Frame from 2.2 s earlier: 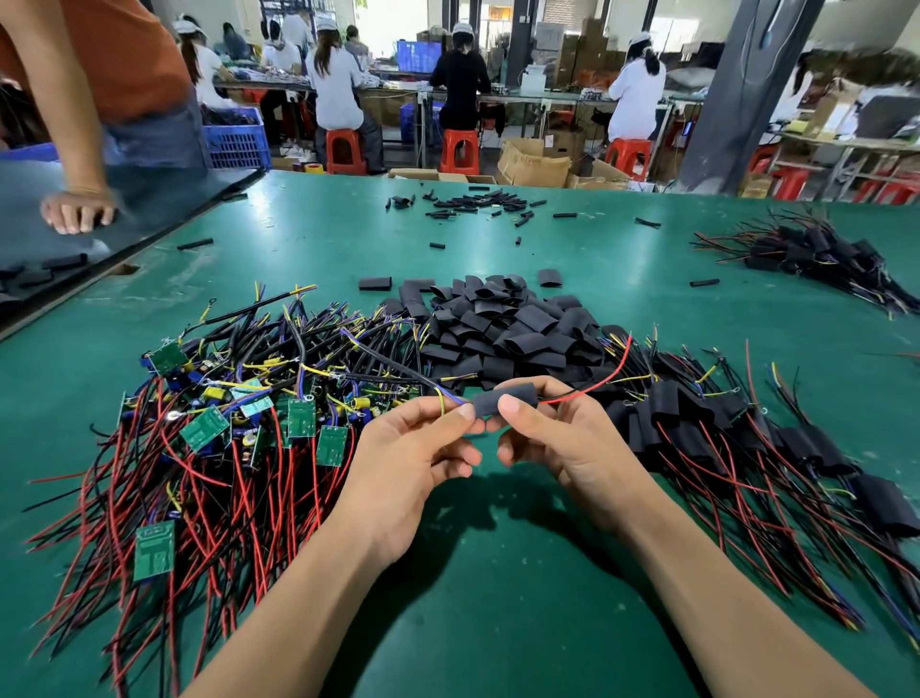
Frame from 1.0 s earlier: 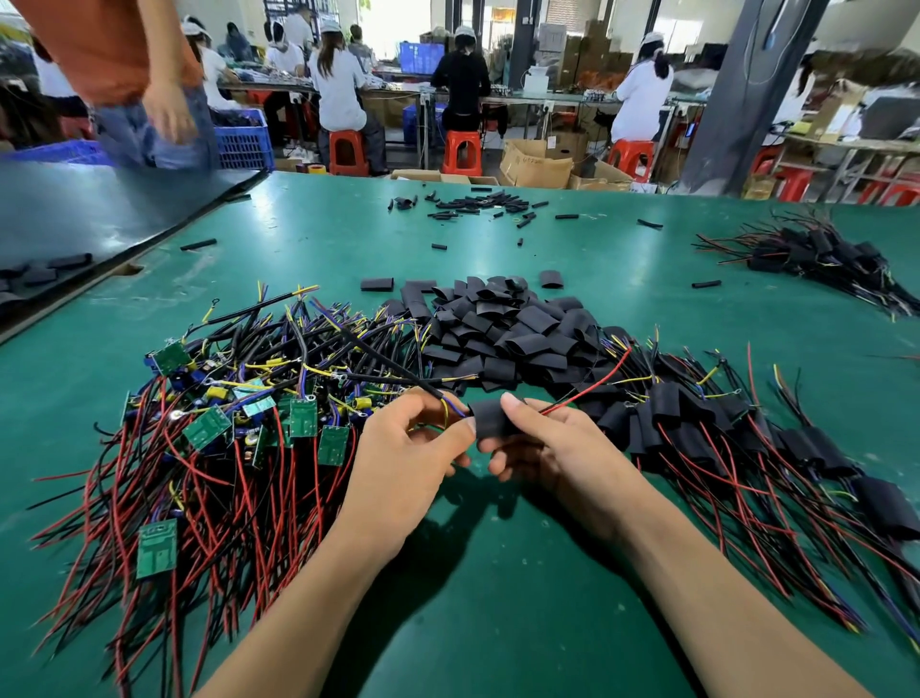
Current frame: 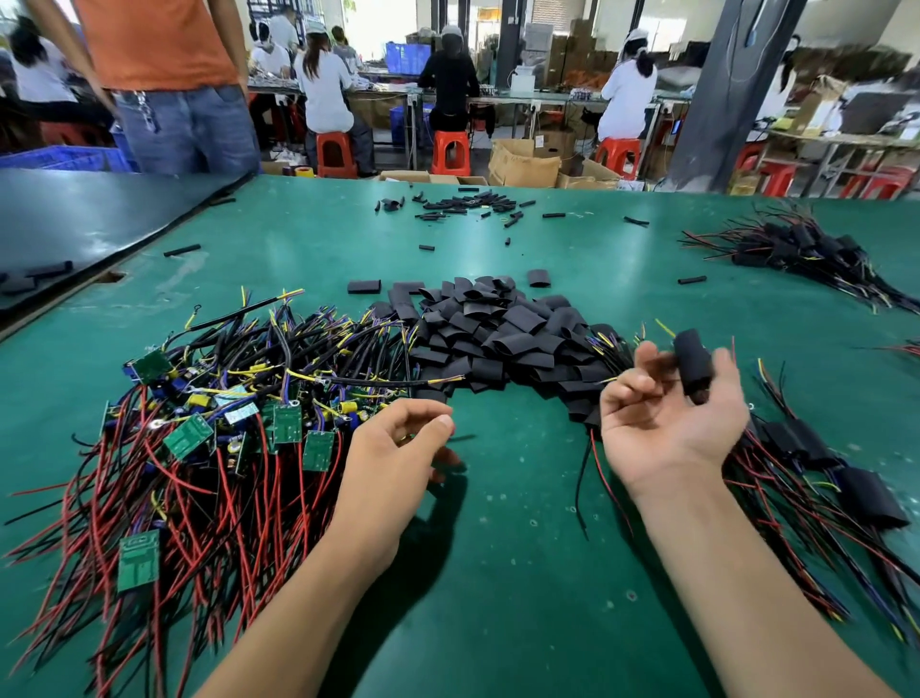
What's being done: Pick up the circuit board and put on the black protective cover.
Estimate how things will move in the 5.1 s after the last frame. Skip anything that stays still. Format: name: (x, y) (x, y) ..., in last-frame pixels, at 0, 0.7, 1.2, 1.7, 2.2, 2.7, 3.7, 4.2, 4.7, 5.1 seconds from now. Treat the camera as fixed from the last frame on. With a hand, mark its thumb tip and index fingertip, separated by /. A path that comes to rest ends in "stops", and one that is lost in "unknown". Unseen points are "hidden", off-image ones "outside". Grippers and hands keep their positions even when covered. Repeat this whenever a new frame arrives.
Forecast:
wired circuit board in black sleeve: (693, 361) (657, 389) stops
green circuit board with wires: hidden hidden hidden (424, 439) (475, 433) (502, 440) (449, 415) (409, 394) (416, 397) (418, 404)
left hand: (444, 423)/(452, 417) (436, 431)/(419, 401) (436, 438)/(414, 432) (421, 434)/(427, 430) (465, 420)/(476, 411) (481, 423)/(481, 426) (460, 418)/(458, 409) (422, 394)/(412, 385) (429, 396)/(420, 396) (431, 399)/(422, 399)
right hand: (703, 343)/(665, 355) (673, 363)/(618, 363) (479, 418)/(473, 414) (457, 446)/(444, 432) (469, 403)/(479, 396) (493, 395)/(490, 381) (548, 417)/(554, 386) (531, 422)/(543, 382) (512, 433)/(528, 405) (513, 432)/(554, 413)

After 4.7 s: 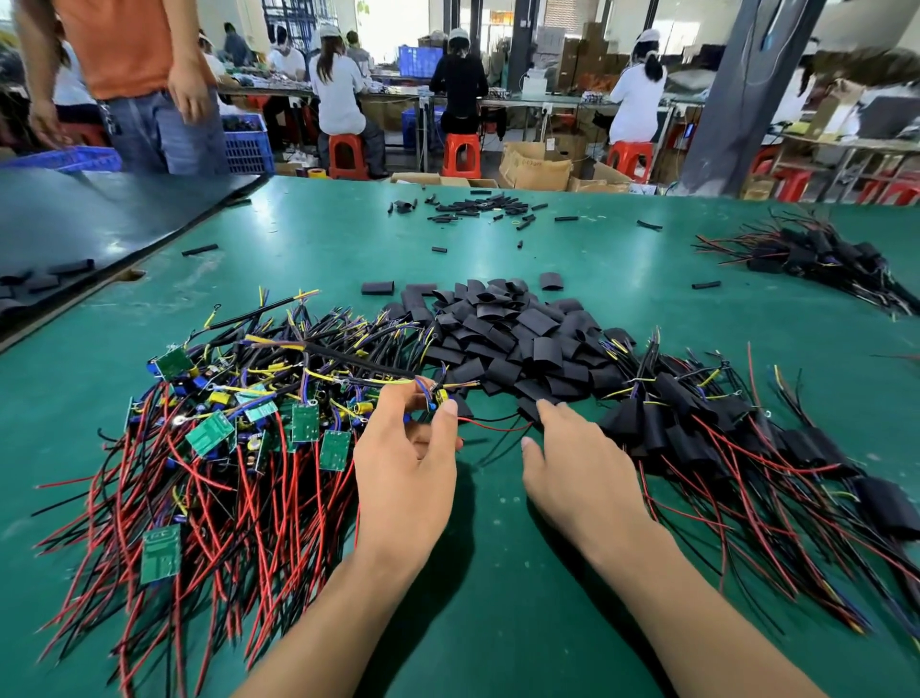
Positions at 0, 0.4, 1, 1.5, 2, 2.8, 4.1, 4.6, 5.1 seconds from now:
green circuit board with wires: (434, 399) (435, 405) (409, 391) (432, 411) (410, 412) (394, 408) (398, 408) (399, 407) (390, 406)
left hand: (447, 397)/(438, 397) (448, 401)/(439, 401) (420, 388)/(411, 383) (445, 403)/(430, 395) (438, 400)/(419, 396) (419, 403)/(405, 391) (421, 399)/(411, 389) (423, 399)/(414, 389) (415, 399)/(402, 387)
right hand: (527, 436)/(543, 408) (528, 435)/(568, 417) (534, 422)/(535, 413) (560, 402)/(547, 394) (533, 412)/(545, 386) (560, 389)/(558, 368) (564, 374)/(562, 403) (558, 375)/(562, 410) (572, 375)/(557, 398)

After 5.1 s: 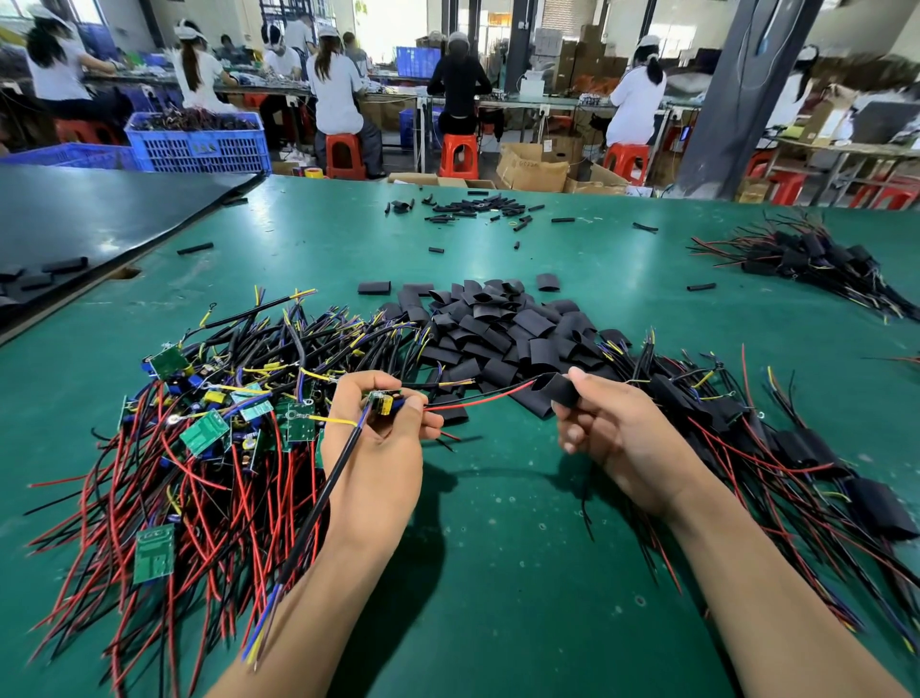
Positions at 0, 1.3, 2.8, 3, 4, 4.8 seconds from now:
green circuit board with wires: (385, 404) (433, 411) (463, 393) (463, 390) (478, 397) (471, 394)
black protective sleeve: (562, 390) (496, 399) (501, 395) (501, 388) (497, 394) (489, 392)
left hand: (411, 397)/(397, 385) (426, 384)/(464, 401) (449, 393)/(457, 398) (454, 393)/(466, 400) (460, 405)/(468, 397) (454, 403)/(459, 386)
right hand: (567, 374)/(551, 397) (510, 400)/(497, 392) (512, 399)/(503, 383) (508, 399)/(504, 377) (508, 384)/(494, 364) (500, 389)/(481, 395)

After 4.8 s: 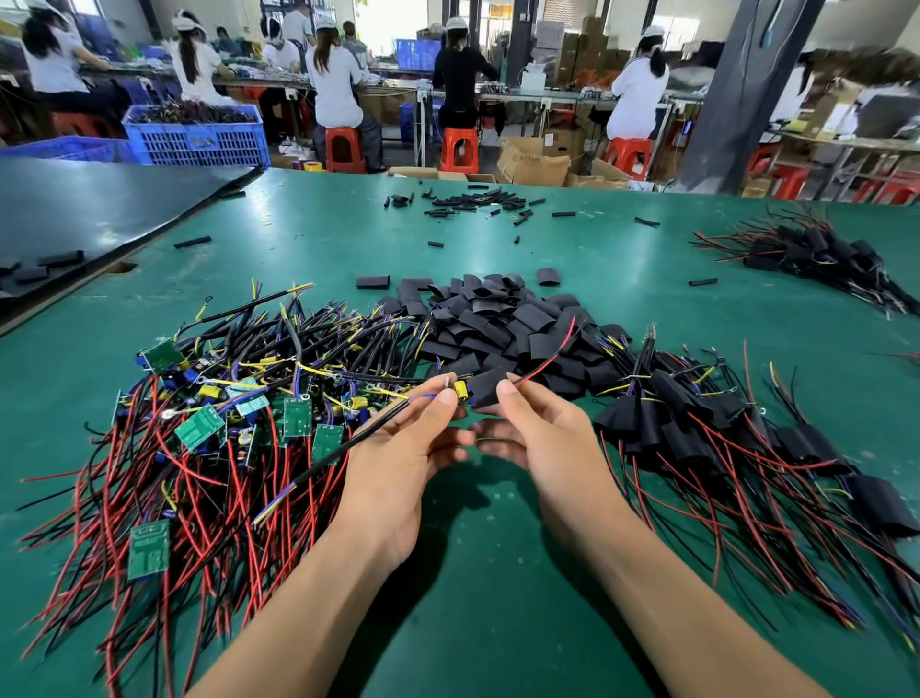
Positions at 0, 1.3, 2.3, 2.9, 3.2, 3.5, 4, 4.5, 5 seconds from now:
black protective sleeve: (487, 387) (487, 393) (482, 390) (471, 399) (483, 398) (485, 400) (491, 392) (482, 393) (476, 389)
left hand: (452, 398)/(457, 380) (459, 405)/(462, 398) (463, 405)/(462, 400) (450, 405)/(454, 393) (462, 408)/(468, 397) (464, 412)/(463, 400) (465, 404)/(465, 391) (464, 399)/(460, 395) (460, 393)/(464, 392)
right hand: (498, 384)/(480, 390) (501, 393)/(501, 421) (480, 397)/(484, 382) (483, 397)/(483, 402) (489, 386)/(494, 396) (489, 401)/(491, 393) (513, 372)/(481, 366) (503, 374)/(467, 366) (496, 379)/(476, 370)

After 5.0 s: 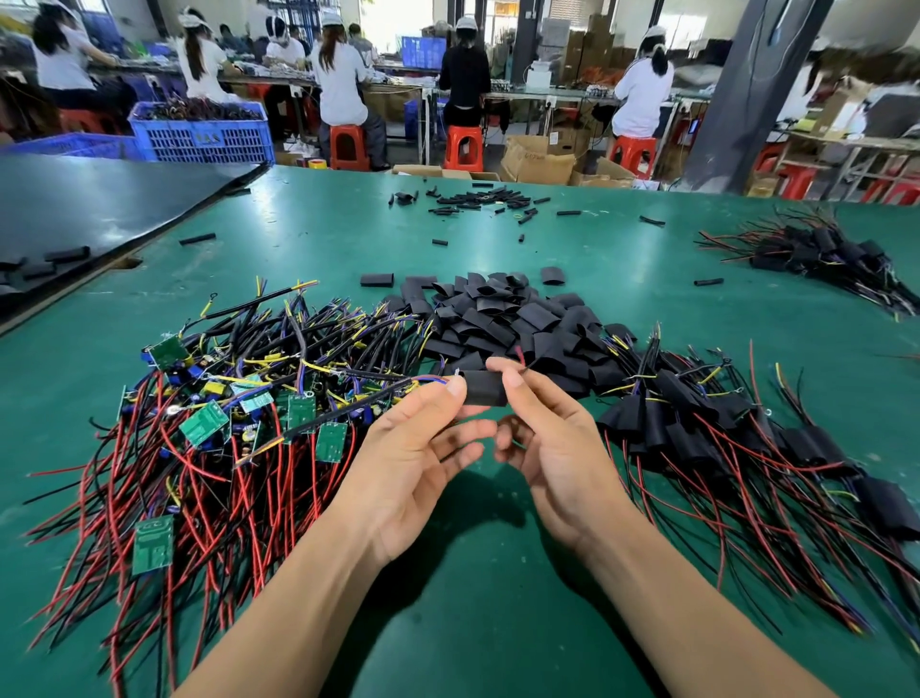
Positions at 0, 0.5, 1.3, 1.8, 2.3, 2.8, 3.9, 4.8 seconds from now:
green circuit board with wires: (477, 387) (480, 394) (480, 413) (492, 412) (490, 422) (500, 426) (496, 398) (481, 402)
black protective sleeve: (482, 387) (483, 393) (485, 413) (495, 411) (493, 422) (503, 426) (499, 396) (482, 402)
left hand: (465, 391)/(469, 390) (467, 398)/(470, 393) (457, 402)/(458, 419) (466, 412)/(471, 411) (470, 418)/(474, 418) (476, 424)/(488, 429) (475, 412)/(479, 421) (462, 401)/(466, 412)
right hand: (501, 377)/(481, 368) (506, 386)/(523, 379) (490, 393)/(493, 400) (500, 389)/(504, 396) (477, 406)/(480, 408) (487, 402)/(493, 417) (468, 410)/(477, 392) (499, 386)/(486, 376)

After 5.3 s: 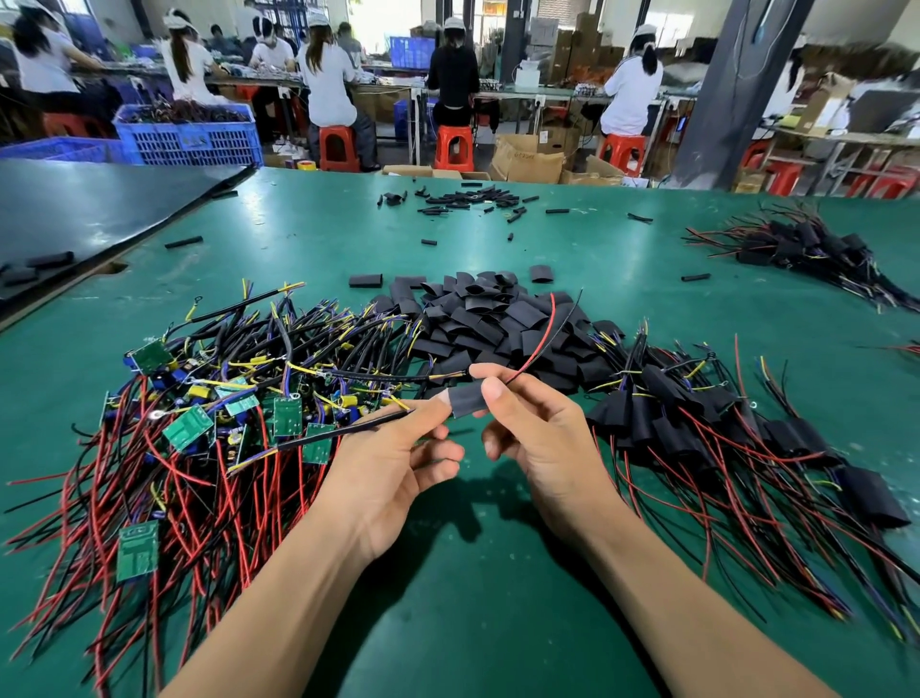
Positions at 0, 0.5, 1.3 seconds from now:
left hand: (453, 399)/(448, 406) (454, 400)/(455, 404) (440, 376)/(449, 386)
right hand: (485, 382)/(471, 371) (483, 382)/(474, 374) (480, 385)/(447, 400)

